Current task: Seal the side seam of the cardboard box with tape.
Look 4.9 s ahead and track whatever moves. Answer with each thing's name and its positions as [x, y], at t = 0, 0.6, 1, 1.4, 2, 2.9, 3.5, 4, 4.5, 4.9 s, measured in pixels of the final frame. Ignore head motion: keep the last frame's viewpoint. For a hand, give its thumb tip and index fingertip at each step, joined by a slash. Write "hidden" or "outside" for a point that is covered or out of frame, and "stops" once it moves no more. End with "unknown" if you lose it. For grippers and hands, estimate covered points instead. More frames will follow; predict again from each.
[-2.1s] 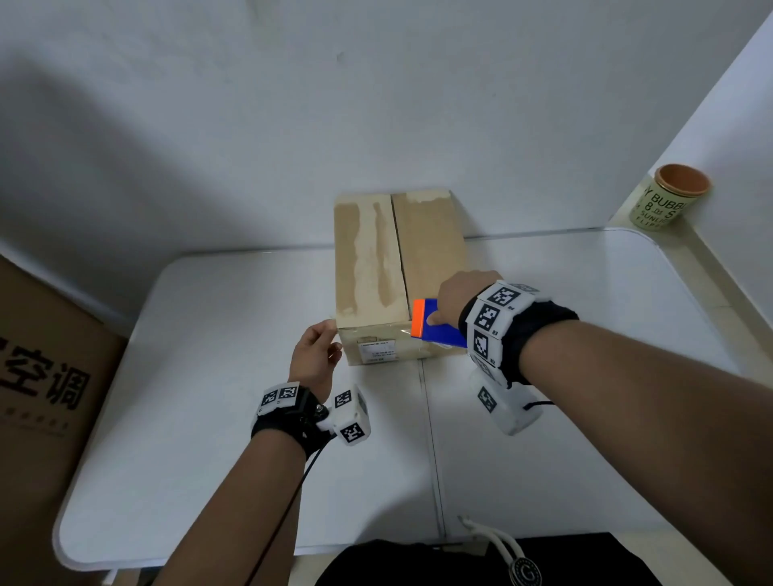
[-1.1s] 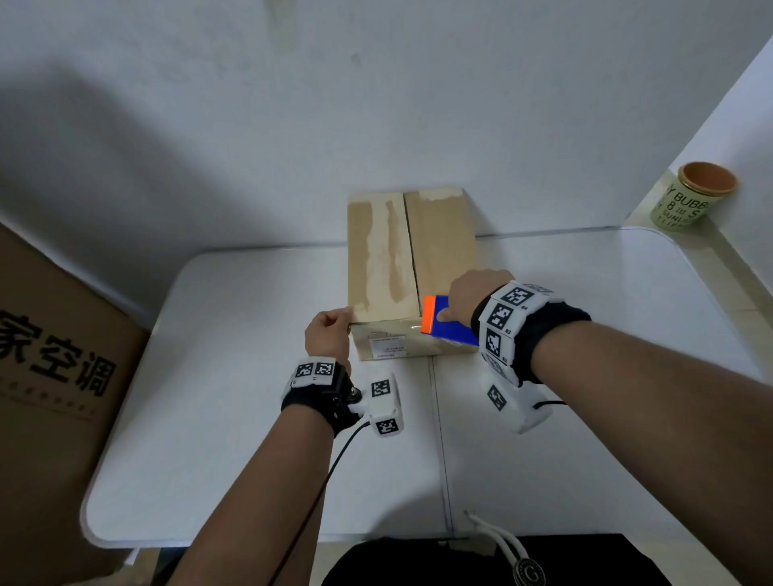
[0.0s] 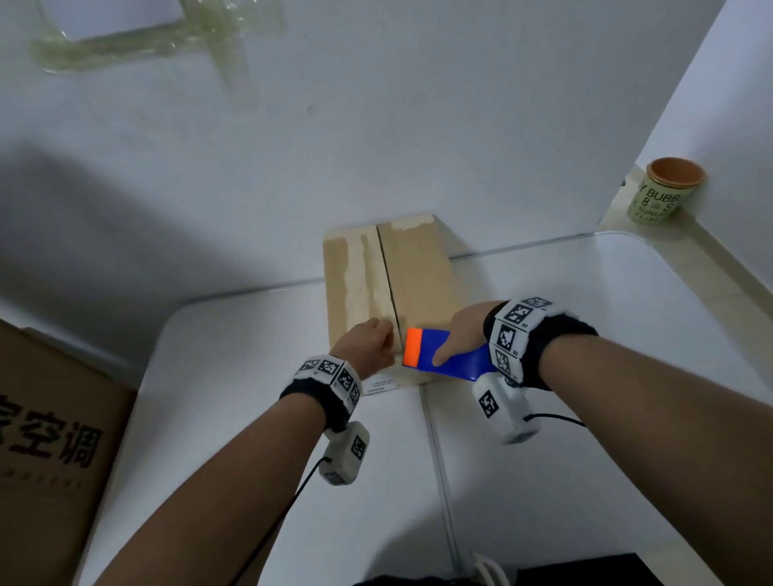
orange and blue tape dispenser: [447, 353] [446, 353] [448, 353] [541, 341] [531, 331] [500, 350] [525, 352] [542, 350] [492, 343] [487, 272]
left hand: [388, 356]/[386, 344] [390, 357]/[387, 343] [386, 356]/[385, 345] [386, 358]/[385, 348] [404, 359]/[398, 336] [427, 358]/[413, 346] [447, 357]/[438, 339] [448, 359]/[435, 345] [445, 359]/[436, 344] [450, 349]/[433, 345]
right hand: [433, 360]/[461, 348] [431, 359]/[462, 350] [439, 362]/[473, 349] [525, 346]/[564, 334] [520, 339]/[548, 326] [489, 360]/[518, 348] [518, 369]/[547, 350] [534, 365]/[564, 353] [485, 351]/[509, 342] [476, 282]/[500, 270]

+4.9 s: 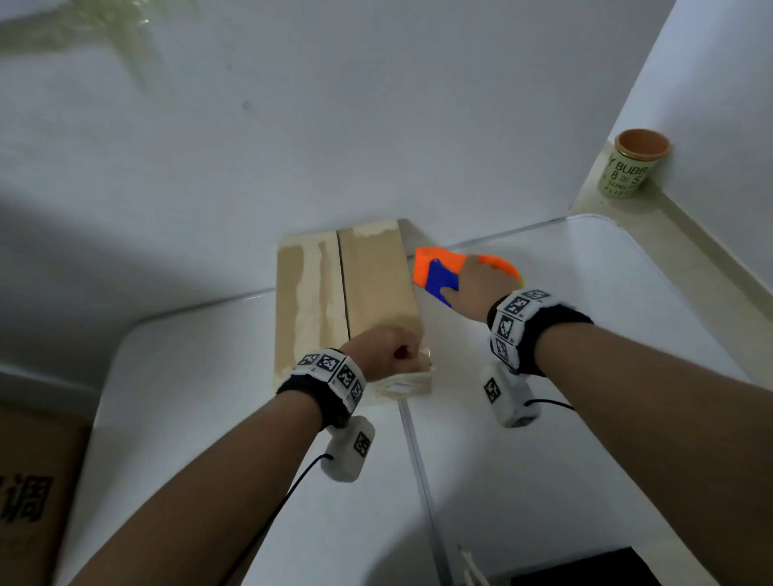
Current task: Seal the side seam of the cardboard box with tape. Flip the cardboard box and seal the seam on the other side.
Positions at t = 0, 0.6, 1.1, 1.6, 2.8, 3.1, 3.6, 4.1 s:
cardboard box: [348, 307] [341, 321] [350, 321] [350, 322] [349, 321] [348, 322] [350, 336] [349, 337]
orange and blue tape dispenser: [457, 275] [310, 299] [328, 317] stops
left hand: [422, 362]/[404, 359] [257, 328]/[265, 341] [279, 363]/[269, 355] [283, 369]/[279, 355] [285, 369]/[278, 356] [285, 370]/[278, 358] [282, 366]/[259, 387] [289, 368]/[288, 386]
right hand: [446, 288]/[470, 272] [338, 313]/[337, 294] [449, 343]/[441, 354] [425, 347]/[422, 336] [429, 349]/[430, 346] [433, 356]/[430, 345] [414, 385]/[410, 390] [399, 394]/[401, 396]

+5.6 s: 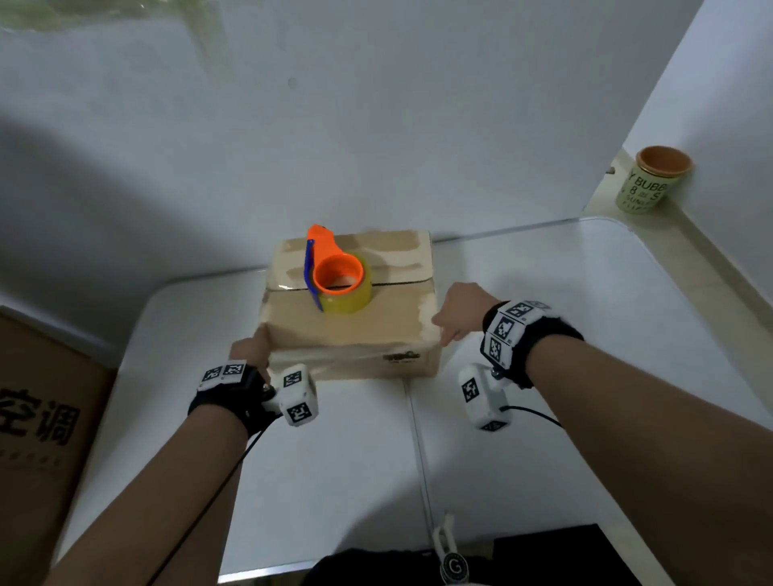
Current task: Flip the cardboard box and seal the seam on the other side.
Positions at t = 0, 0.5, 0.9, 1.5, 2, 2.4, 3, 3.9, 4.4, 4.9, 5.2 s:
cardboard box: [353, 304] [340, 307] [370, 311] [380, 294] stops
orange and blue tape dispenser: [336, 272] [336, 272] [336, 272] [366, 227] [360, 233] [378, 237] [416, 279] [449, 380] [451, 388] [453, 377] [470, 370]
left hand: [265, 320]/[268, 347] [327, 321]/[317, 329] [322, 310]/[309, 299] [328, 297]/[313, 279] [326, 309]/[323, 295] [327, 306]/[323, 294] [331, 279]/[337, 278] [386, 331]/[389, 338] [380, 340]/[387, 342] [330, 335]/[331, 341] [302, 355]/[305, 358]
right hand: [436, 319]/[440, 328] [445, 283]/[441, 275] [434, 304]/[442, 279] [394, 230]/[387, 225] [346, 232]/[359, 223] [378, 223]/[385, 229] [418, 268]/[427, 280] [410, 336]/[445, 358] [412, 346]/[453, 364] [413, 350]/[457, 356] [439, 346]/[484, 340]

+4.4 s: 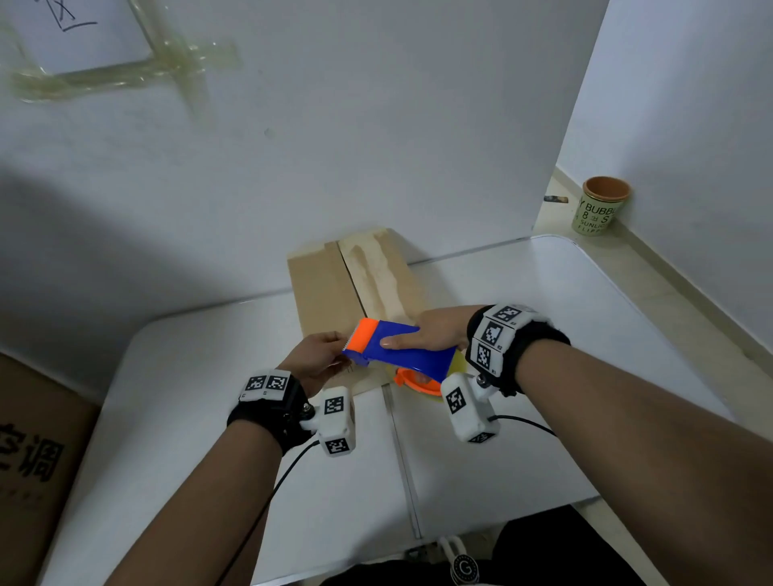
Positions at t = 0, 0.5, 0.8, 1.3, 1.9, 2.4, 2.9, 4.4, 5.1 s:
orange and blue tape dispenser: [405, 353] [404, 343] [412, 337] [385, 338] [369, 330] [366, 326] [366, 314] [362, 325] [365, 319]
left hand: [354, 344]/[360, 345] [308, 343]/[310, 349] [283, 364]/[286, 367] [308, 376]/[302, 376] [301, 374]/[304, 373] [274, 339]/[277, 331] [368, 351]/[360, 344] [303, 369]/[305, 371] [307, 369]/[310, 378]
right hand: [380, 340]/[418, 356] [381, 344]/[421, 348] [405, 341]/[442, 332] [401, 340]/[431, 331] [397, 332]/[411, 334] [399, 333]/[413, 333] [393, 332]/[407, 325] [403, 342]/[416, 339] [402, 331]/[415, 329]

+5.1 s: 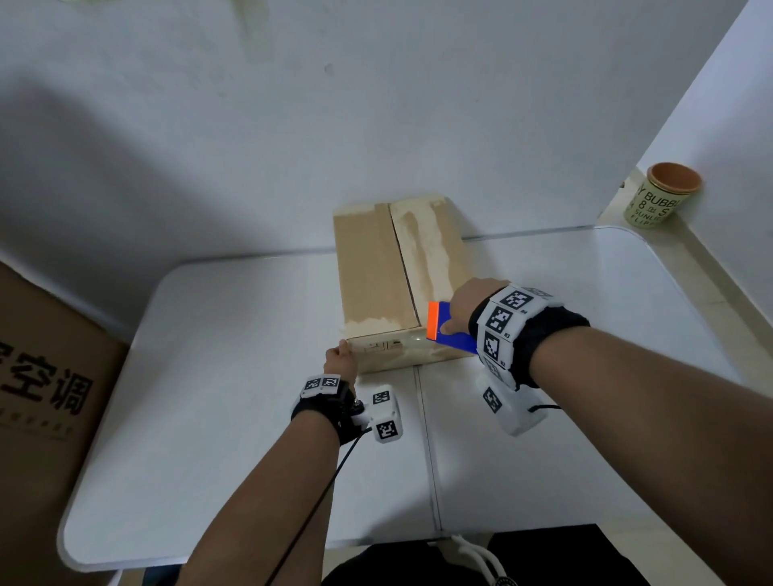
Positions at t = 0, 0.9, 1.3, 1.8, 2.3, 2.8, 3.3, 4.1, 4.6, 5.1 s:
cardboard box: [402, 283] [406, 284] [410, 284] [416, 282] [426, 288] [441, 289] [428, 278] [419, 278] [417, 273] [409, 268]
orange and blue tape dispenser: [451, 325] [459, 329] [455, 335] [457, 335] [518, 332] [569, 327] [550, 330] [543, 333] [518, 330] [510, 334]
left hand: [341, 341]/[341, 350] [385, 340]/[388, 327] [407, 338]/[407, 321] [405, 337]/[402, 324] [402, 338]/[401, 326] [403, 339]/[407, 328] [454, 338]/[451, 300] [471, 338]/[463, 326] stops
right hand: [452, 320]/[469, 321] [448, 325]/[476, 320] [443, 330]/[473, 325] [449, 334]/[481, 328] [508, 333]/[540, 322] [560, 329]/[597, 326] [543, 328]/[576, 331] [533, 333]/[558, 335] [510, 329]/[532, 331] [504, 328]/[520, 326]

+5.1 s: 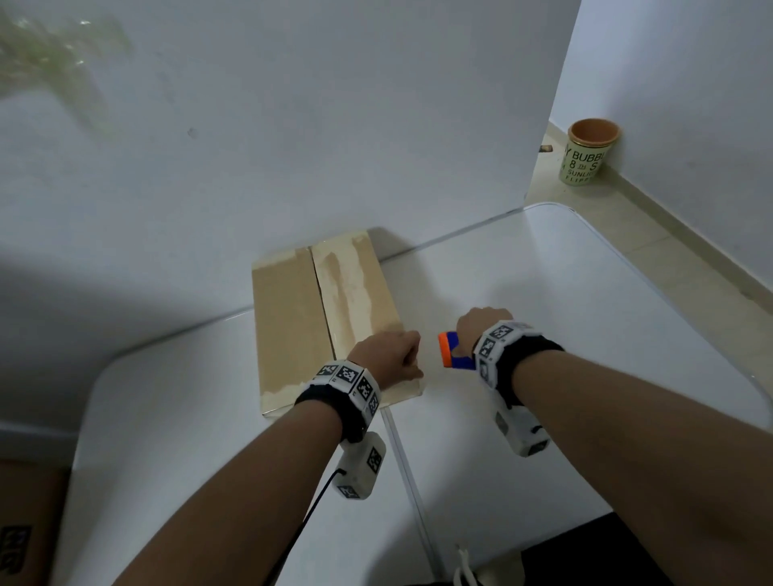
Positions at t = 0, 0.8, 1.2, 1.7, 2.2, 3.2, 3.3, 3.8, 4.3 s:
orange and blue tape dispenser: [459, 350] [320, 304] [334, 302] stops
left hand: [419, 368]/[407, 356] [257, 327]/[275, 342] [268, 342]/[279, 358] [362, 387]/[347, 384] stops
right hand: [450, 347]/[466, 339] [330, 313]/[328, 292] [446, 302]/[438, 307] [420, 351]/[416, 371] [415, 377]/[413, 367] [403, 345]/[404, 375] [404, 347]/[403, 372] [399, 356]/[388, 372] [402, 337]/[415, 355]

